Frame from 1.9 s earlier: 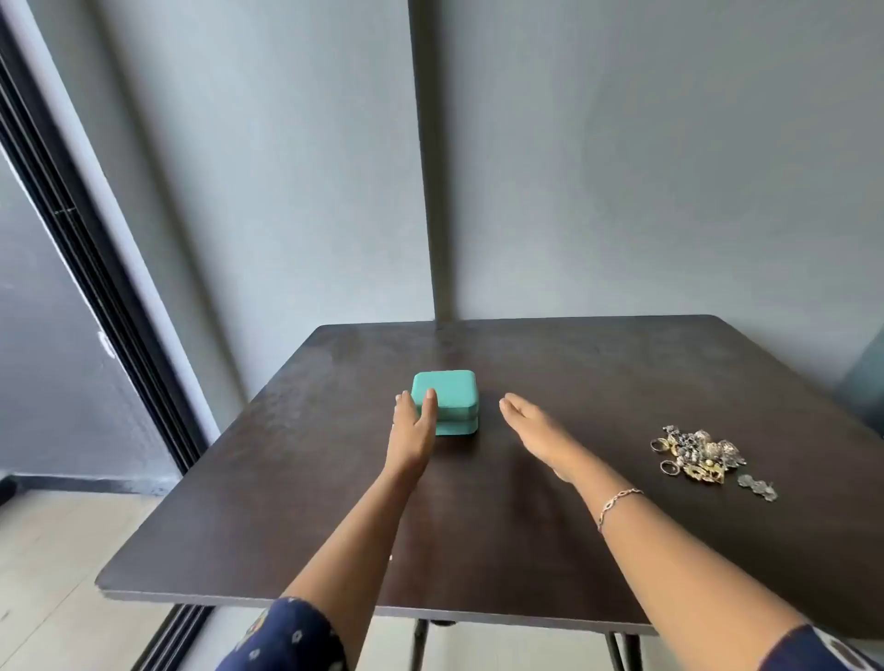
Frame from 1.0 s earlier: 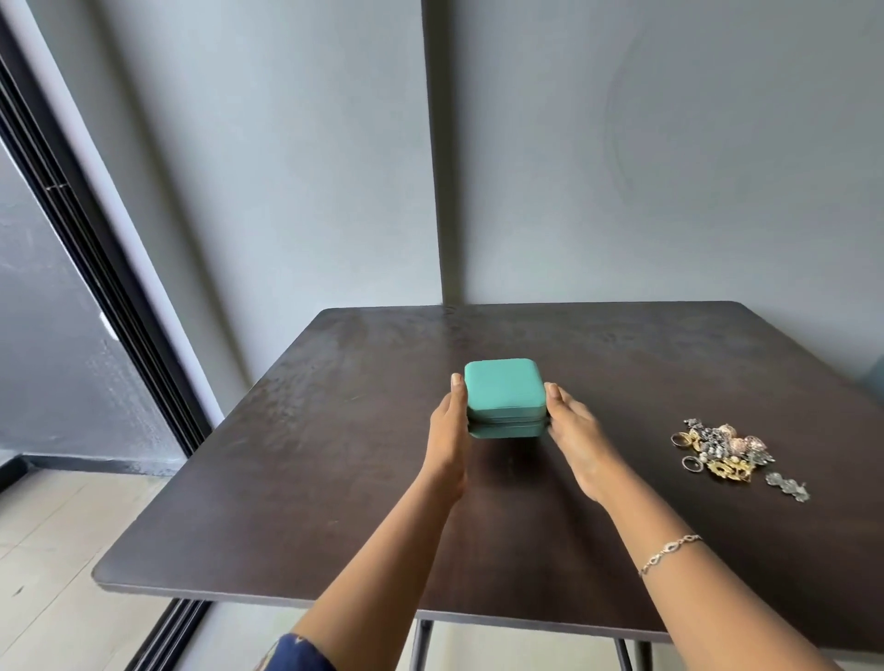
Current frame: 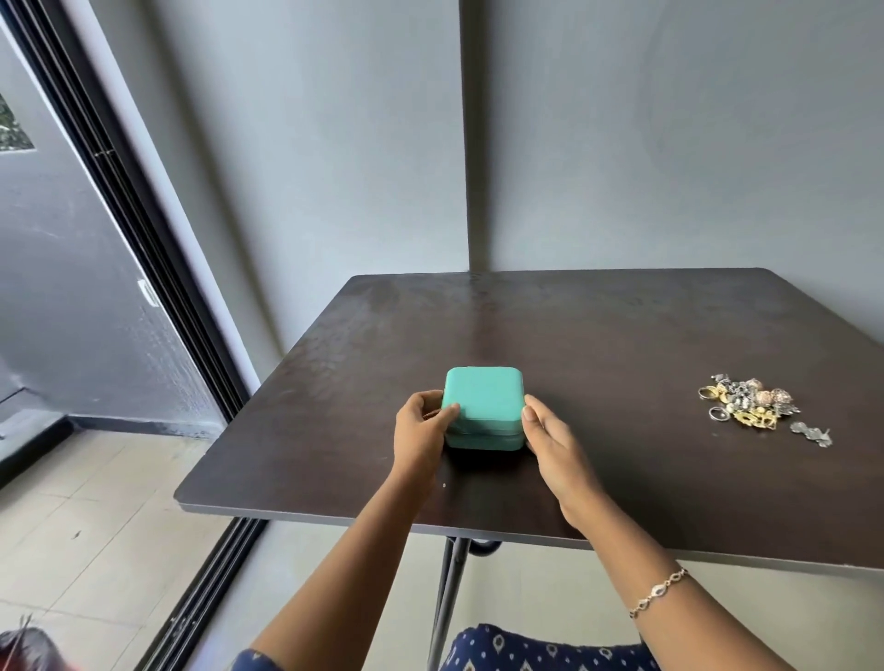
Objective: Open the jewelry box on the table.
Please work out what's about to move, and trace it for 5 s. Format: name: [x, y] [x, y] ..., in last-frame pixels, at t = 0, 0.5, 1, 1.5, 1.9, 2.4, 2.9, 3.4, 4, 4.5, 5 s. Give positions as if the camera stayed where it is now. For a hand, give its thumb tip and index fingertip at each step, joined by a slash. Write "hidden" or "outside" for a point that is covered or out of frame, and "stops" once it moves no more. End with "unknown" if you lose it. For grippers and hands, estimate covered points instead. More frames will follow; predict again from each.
left hand: [459, 408]/[450, 396] [455, 399]/[493, 392] [473, 395]/[495, 395] [482, 398]/[495, 398] [482, 396]/[494, 399] [481, 392]/[494, 392] [480, 399]/[476, 386] [557, 469]/[513, 488] [522, 423]/[506, 445] [492, 462]/[481, 478] [422, 419]/[412, 437]
right hand: [521, 408]/[519, 392] [530, 386]/[503, 371] [530, 387]/[499, 383] [530, 382]/[514, 379] [540, 395]/[529, 391] [542, 433]/[529, 431] [515, 383]/[483, 380] [490, 396]/[481, 384] stops

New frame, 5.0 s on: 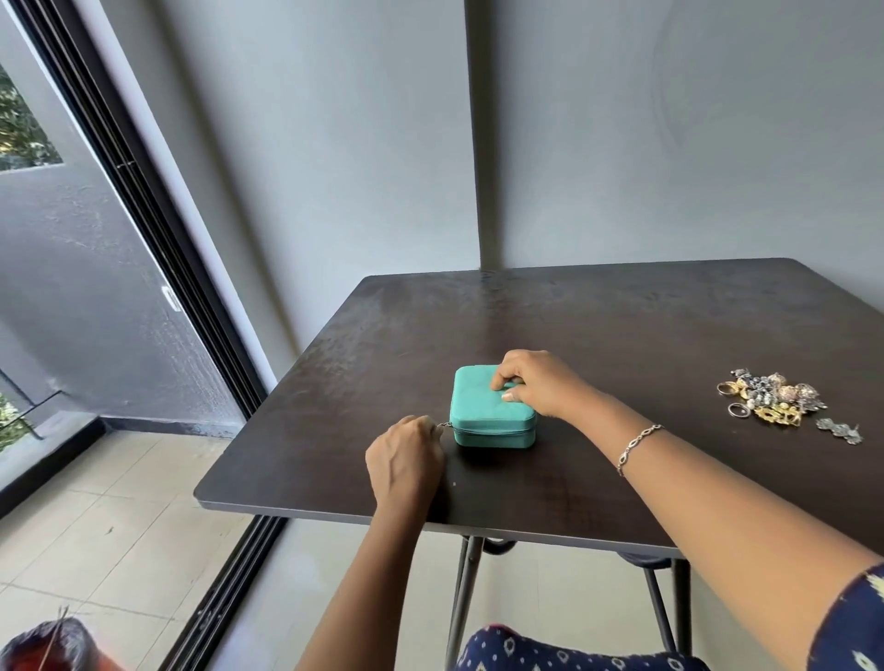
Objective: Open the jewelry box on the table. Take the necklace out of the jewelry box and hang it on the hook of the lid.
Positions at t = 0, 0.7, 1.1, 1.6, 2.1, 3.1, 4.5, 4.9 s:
left hand: [432, 418]/[422, 436] [441, 379]/[431, 392] [449, 370]/[459, 372] [475, 381]/[462, 366] [501, 449]/[475, 370] [502, 447]/[474, 375] [502, 446]/[475, 373] [489, 418]/[470, 370]
right hand: [503, 393]/[492, 384] [504, 391]/[493, 382] [502, 392]/[493, 386] [502, 392]/[492, 387] [493, 437]/[491, 387] [490, 346]/[495, 346] [528, 327]/[531, 324] [498, 369]/[491, 367]

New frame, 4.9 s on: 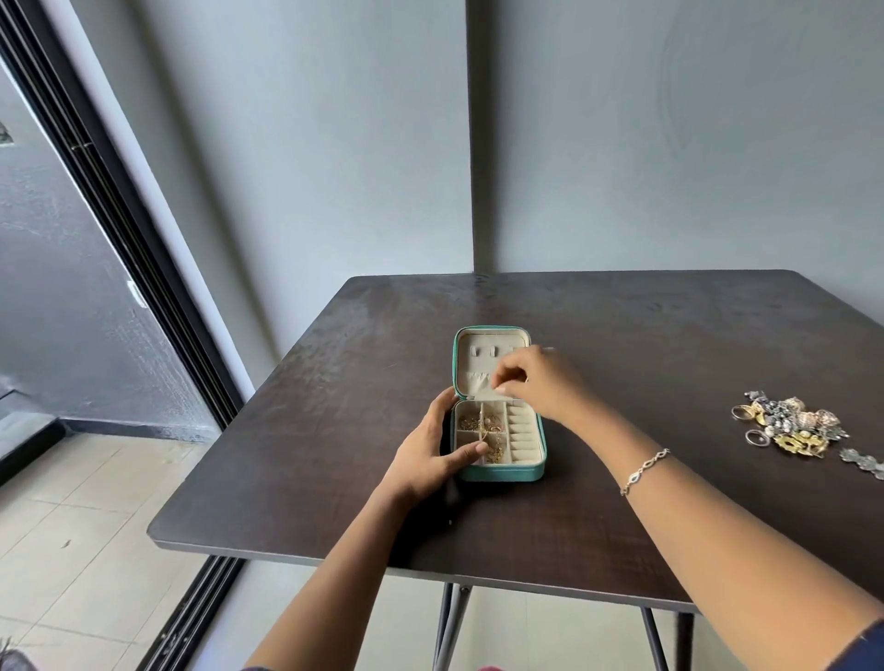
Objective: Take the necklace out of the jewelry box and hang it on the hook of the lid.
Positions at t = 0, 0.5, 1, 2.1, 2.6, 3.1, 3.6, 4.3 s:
thin necklace with pendant: hidden hidden hidden hidden hidden hidden [497, 418] [489, 399]
left hand: [491, 448]/[468, 389] [482, 447]/[464, 395] [481, 449]/[466, 393] [485, 448]/[468, 395] [485, 448]/[466, 394] [484, 449]/[467, 394] [482, 451]/[472, 401] [454, 414]/[458, 399]
right hand: [498, 388]/[491, 386] [502, 412]/[488, 418] [502, 404]/[488, 402] [501, 408]/[502, 414] [504, 412]/[508, 416] [503, 418]/[505, 418] [508, 402]/[508, 408] [500, 378]/[487, 379]

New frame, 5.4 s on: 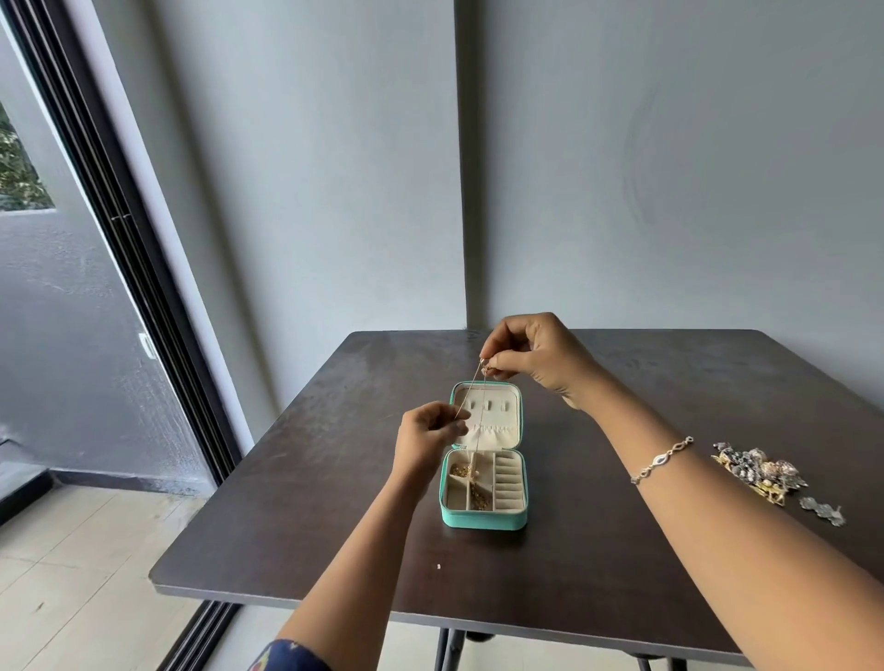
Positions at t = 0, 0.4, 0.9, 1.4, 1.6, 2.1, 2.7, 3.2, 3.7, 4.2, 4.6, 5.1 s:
thin necklace with pendant: [472, 397] [480, 379] [506, 372] [514, 377] [519, 378] [535, 379] [541, 395] [545, 403] [571, 407] [564, 395] [578, 401] [571, 414]
left hand: [463, 430]/[469, 421] [459, 436]/[465, 429] [463, 428]/[465, 429] [452, 421]/[457, 425] [453, 418]/[457, 422] [451, 410]/[455, 417] [450, 410]/[457, 414] [446, 391]/[450, 393] [492, 321]/[491, 328] [577, 288]/[582, 290] [581, 292]/[594, 294] [588, 286]/[599, 291]
right hand: [490, 365]/[486, 361] [510, 326]/[508, 322] [548, 306]/[552, 300] [579, 320]/[582, 314] [590, 325]/[594, 319] [619, 343]/[620, 333] [625, 363]/[625, 350] [641, 397]/[628, 391] [634, 465]/[631, 462] [610, 490]/[598, 474] [582, 483]/[567, 441] [597, 507]/[583, 500]

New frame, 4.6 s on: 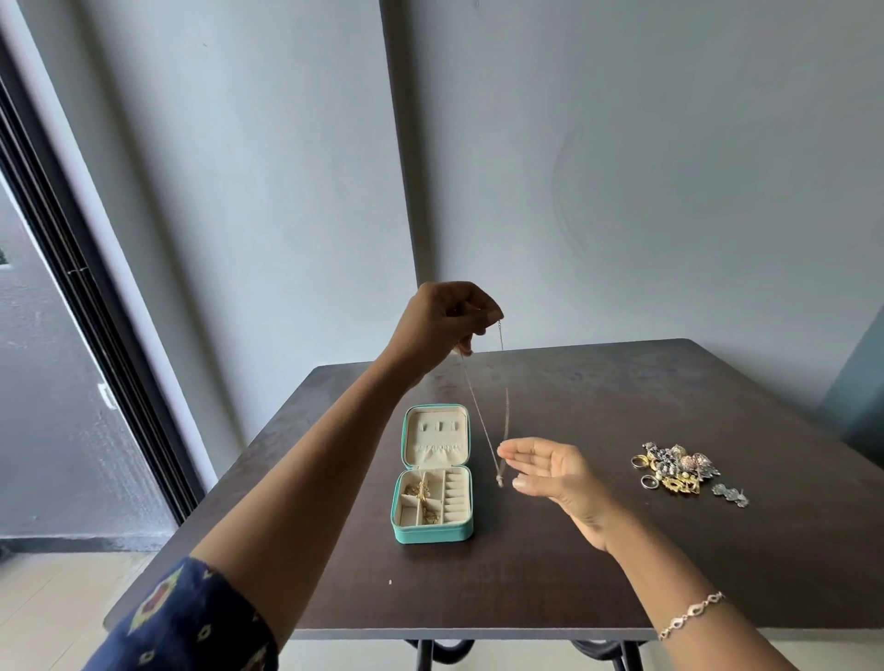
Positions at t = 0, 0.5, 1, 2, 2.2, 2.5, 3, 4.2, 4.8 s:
thin necklace with pendant: [492, 412] [489, 425] [486, 411] [493, 450] [489, 451] [496, 461] [497, 473] stops
left hand: [490, 318]/[498, 319] [497, 312]/[503, 316] [498, 319]/[503, 321] [474, 358]/[475, 359] [478, 373]/[480, 373] [493, 397]/[495, 395] [494, 415]/[497, 415] [469, 405]/[468, 405] [392, 476]/[396, 473]
right hand: [512, 488]/[498, 451] [525, 508]/[511, 502] [501, 494]/[506, 442] [506, 529]/[512, 536] [502, 535]/[497, 537] [495, 537]/[498, 527] [498, 527]/[505, 543] [498, 531]/[498, 536] [459, 482]/[458, 487]

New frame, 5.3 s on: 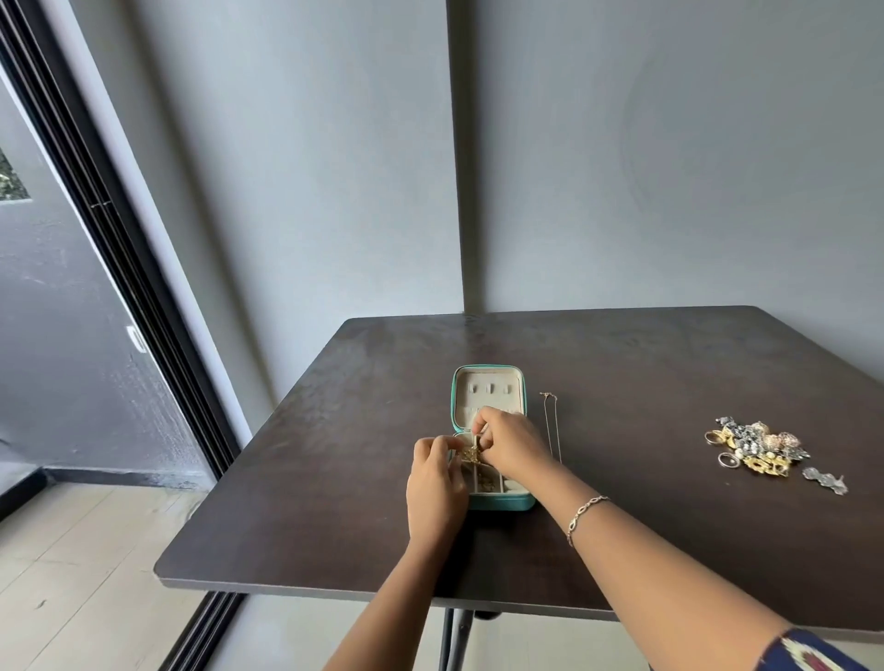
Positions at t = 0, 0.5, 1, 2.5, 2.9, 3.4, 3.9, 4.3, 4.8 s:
beaded gold chain necklace: [471, 452] [473, 449] [468, 433] [512, 357] [522, 384] [546, 389] [570, 390] [570, 363] [604, 395]
left hand: [452, 455]/[458, 444] [458, 456]/[470, 437] [458, 444]/[463, 430] [435, 373]/[441, 379] [442, 345]/[445, 348] [472, 381]/[477, 385] [508, 428]/[510, 420] [538, 457]/[541, 457] [595, 494]/[584, 494]
right hand: [493, 446]/[473, 435] [487, 437]/[476, 429] [465, 400]/[459, 393] [551, 292]/[540, 280] [561, 378]/[554, 378] [581, 342]/[593, 365] [576, 295]/[575, 312] [576, 254]/[578, 268] [603, 292]/[598, 293]

